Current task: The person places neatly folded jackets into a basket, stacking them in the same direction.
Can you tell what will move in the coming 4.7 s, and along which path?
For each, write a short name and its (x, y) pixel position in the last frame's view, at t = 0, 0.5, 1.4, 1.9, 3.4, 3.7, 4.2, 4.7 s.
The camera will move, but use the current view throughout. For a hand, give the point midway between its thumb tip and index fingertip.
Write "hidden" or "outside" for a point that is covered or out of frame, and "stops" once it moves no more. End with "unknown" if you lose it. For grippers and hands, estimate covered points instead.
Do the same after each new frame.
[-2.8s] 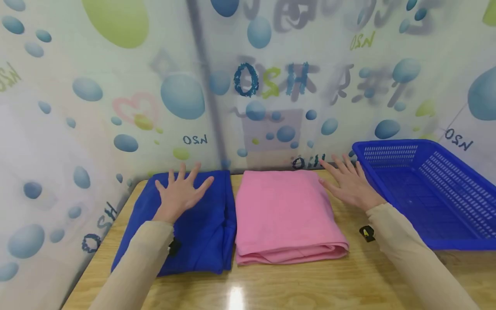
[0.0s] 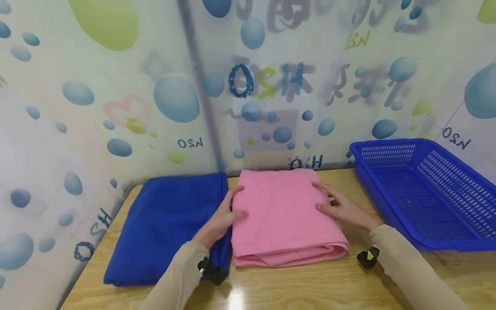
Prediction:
folded pink jacket: (283, 214) (286, 210) (301, 198) (316, 188) (414, 166) (437, 168) (440, 177) (435, 180)
left hand: (242, 200) (245, 195) (255, 178) (269, 171) (364, 151) (390, 159) (390, 172) (390, 174)
right hand: (311, 193) (311, 189) (327, 172) (342, 161) (426, 136) (446, 132) (442, 144) (437, 152)

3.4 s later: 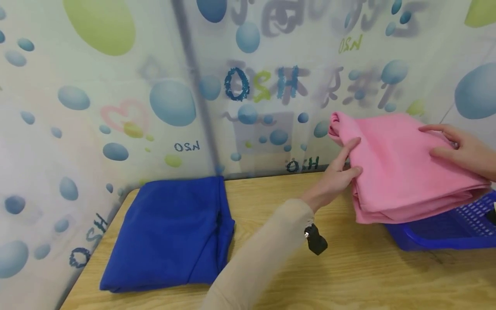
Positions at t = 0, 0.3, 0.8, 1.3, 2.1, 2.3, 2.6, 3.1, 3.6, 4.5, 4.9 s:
folded pink jacket: (407, 165) (429, 167) (436, 173) (428, 175) (421, 181) (413, 188) stops
left hand: (359, 152) (385, 159) (385, 172) (385, 174) (384, 180) (369, 175) (348, 175) (326, 174) unknown
right hand: (419, 136) (439, 133) (435, 145) (430, 152) unknown

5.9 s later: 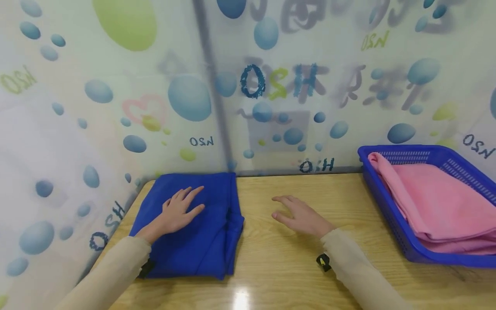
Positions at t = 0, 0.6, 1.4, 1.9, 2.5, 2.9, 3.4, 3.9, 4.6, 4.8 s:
folded blue jacket: (188, 226) (188, 226) (185, 225) (194, 227) (199, 230) (204, 231) (215, 227) (233, 220) (258, 215) (267, 213)
left hand: (201, 197) (200, 211) (142, 209) (155, 213) (158, 215) (164, 217) (175, 209) (192, 200) (216, 194) (224, 192)
right hand: (269, 207) (234, 210) (219, 204) (227, 205) (231, 211) (238, 209) (246, 202) (261, 197) (286, 192) (294, 190)

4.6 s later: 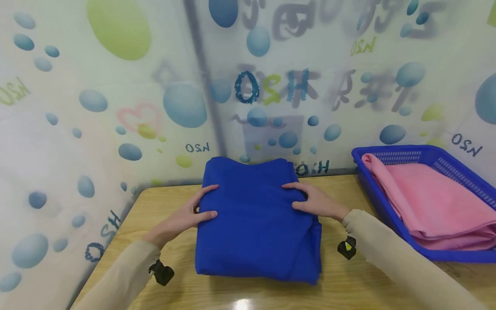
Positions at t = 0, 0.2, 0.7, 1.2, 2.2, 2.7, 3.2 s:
folded blue jacket: (256, 219) (264, 216) (282, 214) (314, 194) (435, 183) (439, 193) (437, 198)
left hand: (213, 199) (221, 196) (236, 194) (261, 176) (375, 169) (385, 191) (325, 191)
right hand: (283, 195) (290, 192) (306, 189) (341, 167) (460, 146) unknown

